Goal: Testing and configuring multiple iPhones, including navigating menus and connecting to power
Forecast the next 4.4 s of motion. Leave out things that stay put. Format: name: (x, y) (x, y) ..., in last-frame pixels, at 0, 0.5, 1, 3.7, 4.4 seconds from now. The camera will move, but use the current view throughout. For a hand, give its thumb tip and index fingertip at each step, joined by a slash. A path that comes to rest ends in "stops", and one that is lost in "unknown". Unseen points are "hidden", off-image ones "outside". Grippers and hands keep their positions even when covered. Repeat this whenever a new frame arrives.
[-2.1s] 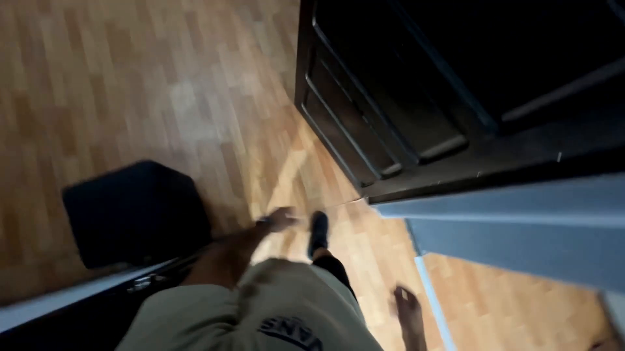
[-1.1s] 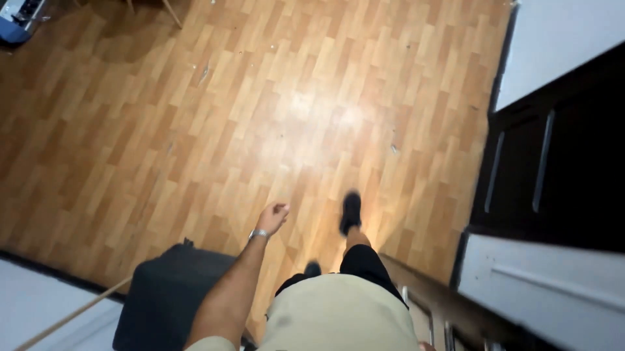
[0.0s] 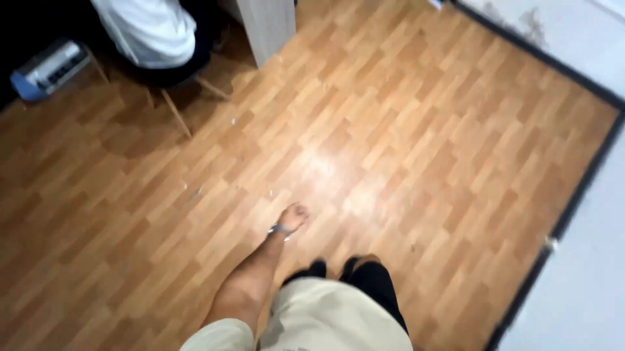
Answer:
left hand: (308, 209)/(309, 208) (312, 155)/(311, 148) (335, 43)/(333, 45) outside outside
right hand: (398, 317)/(400, 320) (468, 148)/(463, 153) (459, 40)/(458, 45) outside outside

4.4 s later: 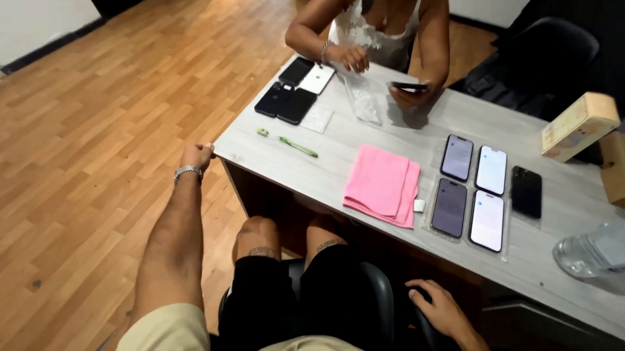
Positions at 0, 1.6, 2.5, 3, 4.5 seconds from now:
left hand: (212, 144)/(215, 156) (263, 198)/(262, 196) (327, 241)/(331, 237) (317, 247)/(322, 243) (310, 241)/(307, 243)
right hand: (412, 291)/(405, 285) (409, 306)/(414, 301) (345, 256)/(371, 242) (348, 247)/(372, 239) (288, 110)/(289, 101)

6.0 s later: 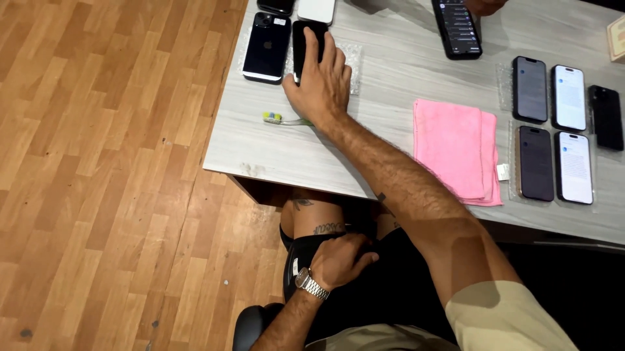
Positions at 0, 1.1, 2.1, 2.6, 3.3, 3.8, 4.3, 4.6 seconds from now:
black iPhone: (310, 51) (436, 112) (469, 143) stops
left hand: (376, 254)/(370, 246) (379, 258)/(374, 247) (399, 256)/(395, 243) stops
right hand: (290, 76)/(308, 30) (429, 132)/(470, 78) (471, 183)/(470, 177) (489, 164)/(485, 151) (471, 168)/(466, 156) (469, 170)/(465, 158) (472, 168)/(474, 152) (455, 176)/(486, 139)

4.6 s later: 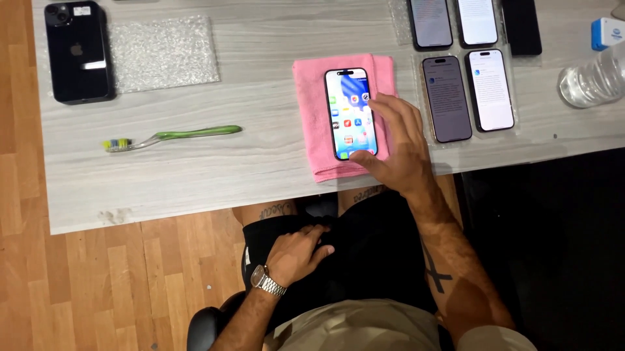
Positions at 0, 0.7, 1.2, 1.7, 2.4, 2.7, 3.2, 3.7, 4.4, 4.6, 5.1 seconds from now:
right hand: (344, 158)/(370, 102) (345, 173)/(367, 118) (347, 162)/(372, 108) (343, 105)/(360, 70) (352, 164)/(355, 120) (359, 143)/(351, 86) (362, 158)/(361, 100) (346, 175)/(364, 121) (350, 165)/(367, 111) (347, 163)/(355, 101) (344, 180)/(359, 145)

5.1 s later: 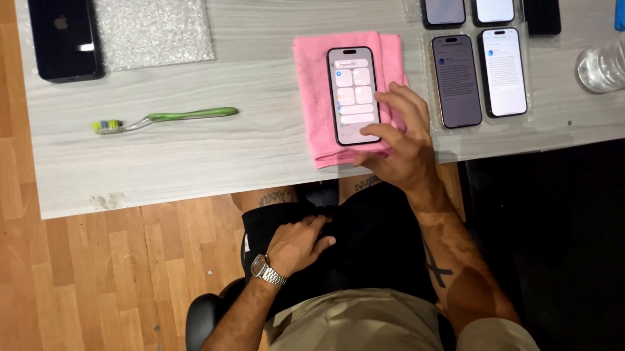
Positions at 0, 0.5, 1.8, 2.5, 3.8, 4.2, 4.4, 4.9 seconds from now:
right hand: (347, 167)/(364, 131) (349, 159)/(367, 123) (340, 157)/(358, 114) (344, 169)/(358, 121) (352, 154)/(382, 82) (345, 158)/(379, 84) stops

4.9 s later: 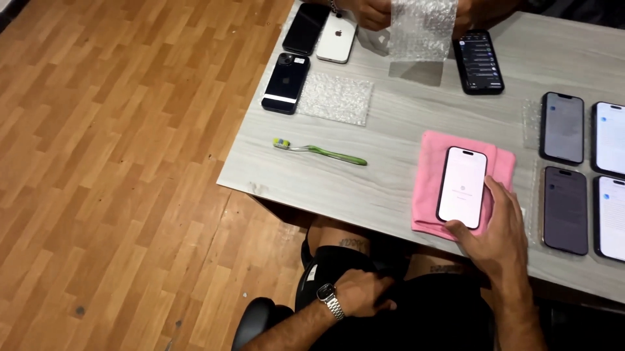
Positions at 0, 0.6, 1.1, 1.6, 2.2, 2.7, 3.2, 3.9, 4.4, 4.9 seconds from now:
left hand: (394, 306)/(387, 286) (394, 306)/(390, 286) (394, 307)/(387, 288) (383, 308)/(372, 292) (375, 312)/(368, 294) (383, 311)/(372, 294) (400, 311)/(395, 290) (417, 303)/(418, 284) (412, 302)/(413, 282) (408, 303)/(409, 283)
right hand: (448, 224)/(488, 177) (448, 227)/(487, 179) (447, 229)/(486, 180) (447, 230)/(488, 181) (443, 231)/(484, 182) (444, 230)/(486, 181) (445, 228)/(489, 182) (443, 227)/(473, 194) (445, 224)/(477, 186) (498, 161)/(491, 148)

